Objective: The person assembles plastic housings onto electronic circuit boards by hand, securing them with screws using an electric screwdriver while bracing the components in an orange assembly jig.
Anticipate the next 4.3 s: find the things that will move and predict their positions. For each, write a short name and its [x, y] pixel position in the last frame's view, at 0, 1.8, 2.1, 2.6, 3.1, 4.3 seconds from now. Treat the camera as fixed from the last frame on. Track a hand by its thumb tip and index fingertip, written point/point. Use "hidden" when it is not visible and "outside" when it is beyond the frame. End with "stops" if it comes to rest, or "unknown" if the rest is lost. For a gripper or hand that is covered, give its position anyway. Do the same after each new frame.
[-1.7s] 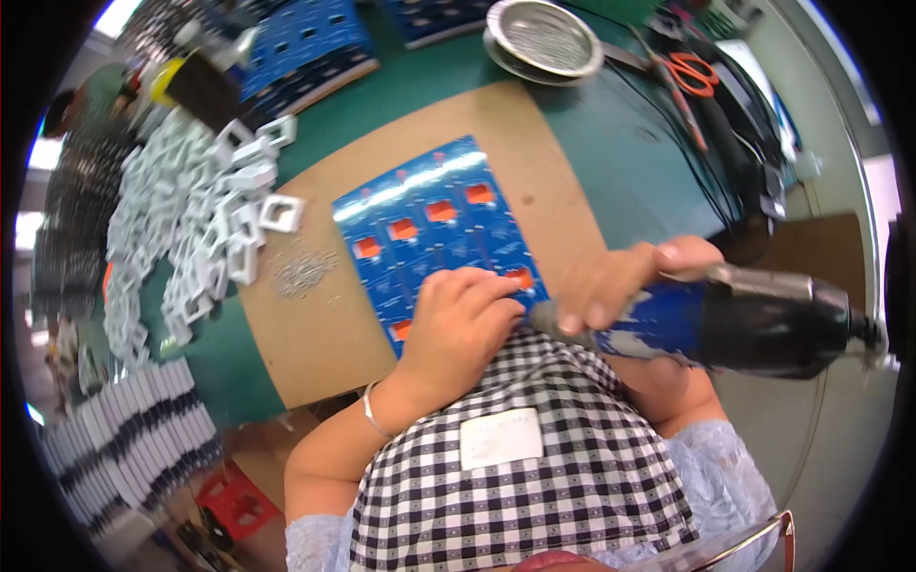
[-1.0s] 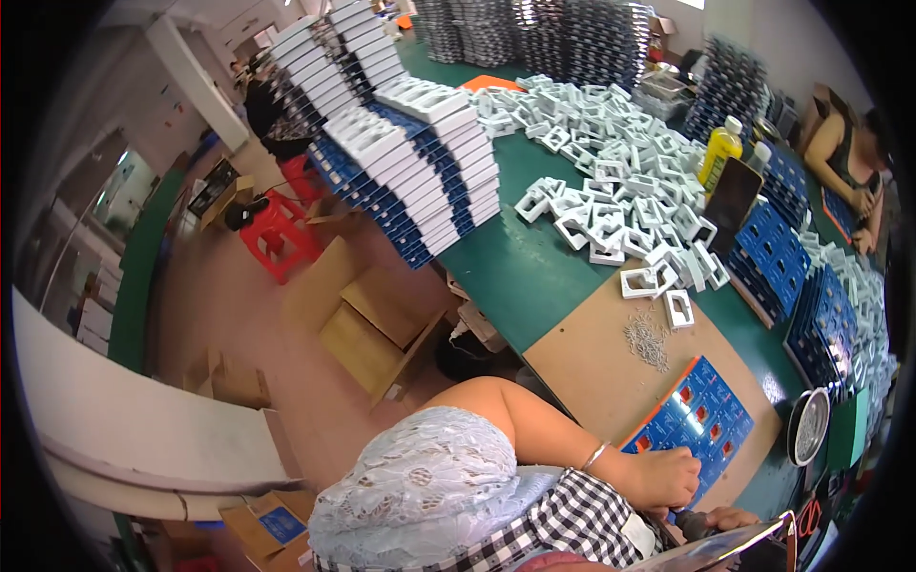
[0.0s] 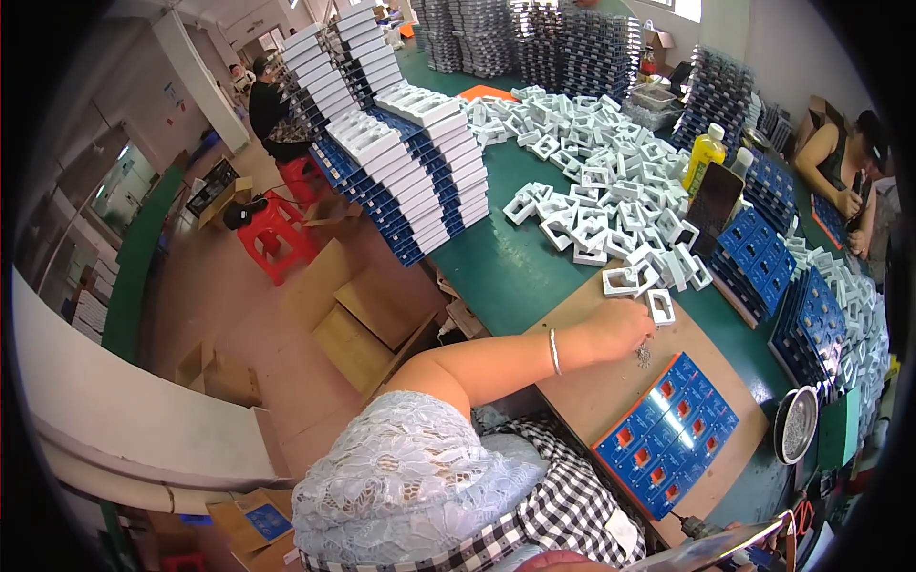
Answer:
blue and black electric screwdriver: [698, 528] outside [746, 569] [740, 533] [742, 518] hidden
left hand: [642, 339]/[645, 338] [644, 510]/[652, 505] [638, 512]/[670, 504] [643, 520]/[678, 502] [629, 401]/[646, 380] [629, 350]/[662, 369]
right hand: [754, 564]/[752, 540] outside/[756, 541] [718, 543]/[751, 520] [763, 533]/[769, 509] [762, 490]/[766, 503] [673, 522]/[663, 511]

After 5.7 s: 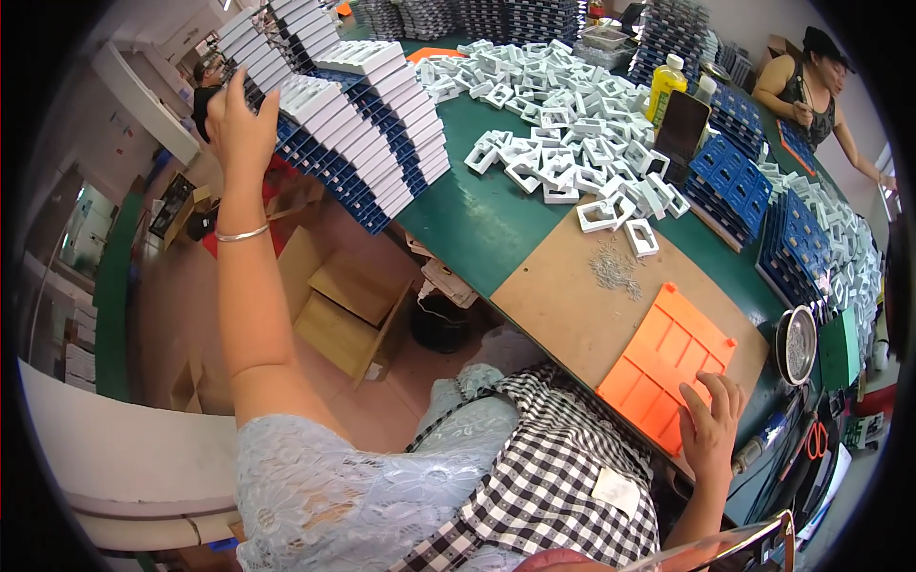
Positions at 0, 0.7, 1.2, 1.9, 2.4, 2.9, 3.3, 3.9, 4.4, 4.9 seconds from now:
blue circuit board panel: [293, 112] [343, 93] hidden hidden hidden hidden hidden hidden hidden hidden
white plastic housing: [641, 237] [641, 237] [641, 237] [641, 237] [641, 237] [640, 238] [621, 314] [594, 348] [585, 344] [589, 339]
white plastic housing: [597, 216] [597, 216] [597, 216] [597, 216] [597, 216] [600, 219] [552, 261] [553, 300] [575, 320] [574, 324]
white plastic housing: hidden hidden hidden hidden hidden [619, 212] [619, 212] [619, 212] [621, 212] [552, 242]
left hand: [272, 92]/[238, 72] [381, 73]/[373, 59] [402, 44]/[417, 26] [487, 359]/[487, 352] [474, 344]/[475, 339] [601, 237]/[608, 193] [542, 255]/[565, 243] [532, 330]/[561, 280] [591, 244]/[607, 220] [529, 246]/[543, 232]
right hand: [687, 411]/[688, 388] [666, 414]/[669, 397] outside/[747, 564] [642, 490]/[659, 482] [622, 528]/[625, 519] [632, 258]/[654, 240] [620, 342]/[623, 302] [576, 380]/[607, 312] [560, 362]/[591, 301] [566, 358]/[586, 307]

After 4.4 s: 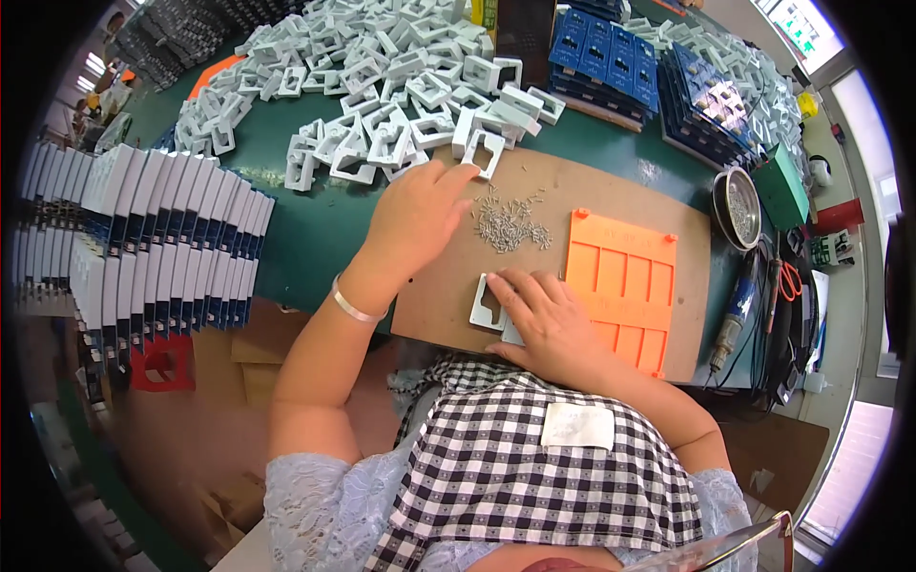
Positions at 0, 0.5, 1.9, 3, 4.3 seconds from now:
white plastic housing: [514, 326] [515, 316] hidden [663, 281] hidden
white plastic housing: [490, 303] [491, 306] [503, 313] [641, 276] hidden
white plastic housing: [484, 152] [420, 236] [471, 308] [606, 267] hidden
white plastic housing: hidden hidden [414, 293] [582, 267] hidden
left hand: [466, 206]/[472, 170] [397, 254]/[404, 230] [413, 321]/[395, 270] [585, 291]/[598, 218] [611, 324]/[641, 259]
right hand: [497, 347]/[497, 274] [501, 339]/[494, 280] [493, 336]/[493, 281] [640, 304]/[658, 238] [630, 318]/[644, 262]

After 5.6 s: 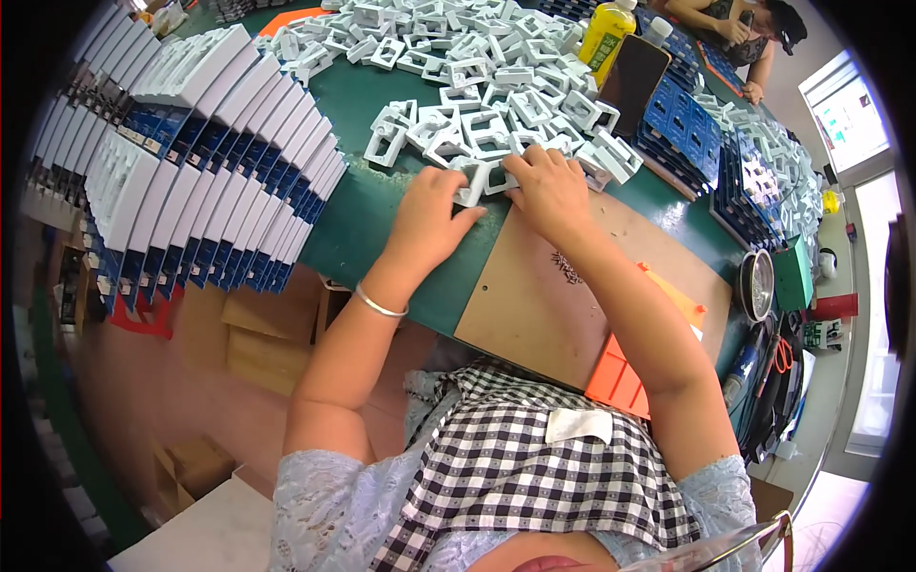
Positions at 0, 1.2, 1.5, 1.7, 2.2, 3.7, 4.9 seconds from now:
white plastic housing: [501, 174] [546, 323] [546, 337] [529, 342] hidden hidden hidden
white plastic housing: [467, 180] [497, 313] [493, 303] [491, 324] [516, 328] [545, 326] hidden
white plastic housing: hidden hidden hidden hidden hidden [501, 300] [512, 329]
left hand: [477, 217]/[463, 183] [489, 334]/[523, 266] [506, 322]/[496, 259] [499, 324]/[489, 265] [439, 170]/[442, 123] [488, 296]/[520, 251] [441, 151]/[440, 101]
right hand: [514, 195]/[513, 174] [549, 351]/[534, 265] [539, 367]/[548, 277] [524, 370]/[530, 284] [510, 355]/[521, 294] [542, 354]/[552, 294] [520, 361]/[538, 301]

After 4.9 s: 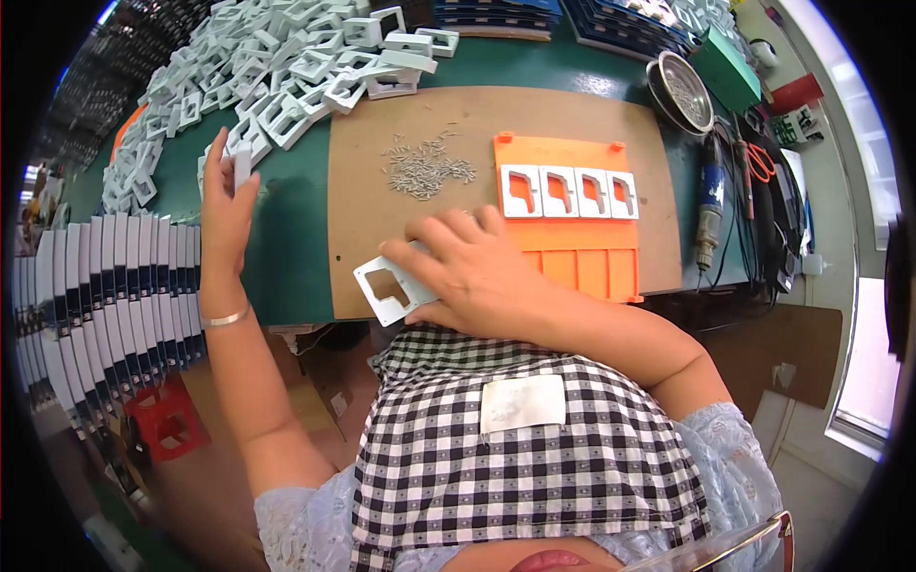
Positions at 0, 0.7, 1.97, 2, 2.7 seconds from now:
white plastic housing: hidden [620, 266] hidden hidden [601, 271]
white plastic housing: [389, 287] [598, 266] [555, 276] [553, 275] [637, 280]
white plastic housing: [240, 164] [381, 264] hidden hidden [607, 283]
left hand: [253, 168]/[228, 129] [350, 280]/[369, 222] [541, 314]/[555, 234] [539, 314]/[554, 235] [526, 545]/[543, 549]
right hand: [421, 313]/[397, 246] [612, 296]/[618, 236] [568, 308]/[573, 239] [565, 310]/[569, 241] [697, 215]/[675, 171]

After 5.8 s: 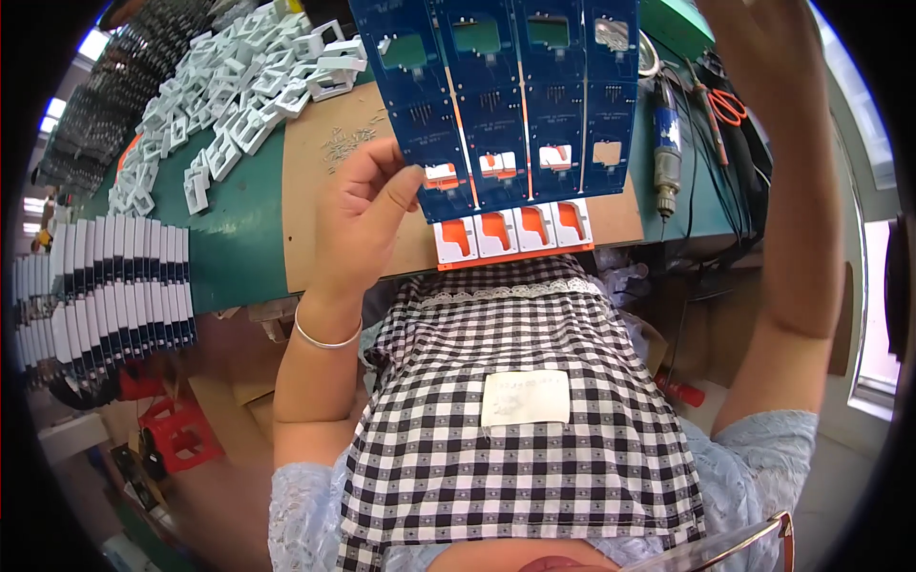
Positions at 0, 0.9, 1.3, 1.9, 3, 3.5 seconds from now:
blue and black electric screwdriver: [667, 147] [667, 147] [667, 147] [667, 147] [667, 147] [684, 162]
blue circuit board panel: [508, 93] [507, 184] [507, 184] [498, 188] [497, 197] [509, 200]
left hand: [414, 175]/[419, 148] [435, 239]/[430, 197] [436, 234]/[433, 193] [430, 261]/[421, 211] [449, 311]/[443, 257] [373, 171]/[376, 155]

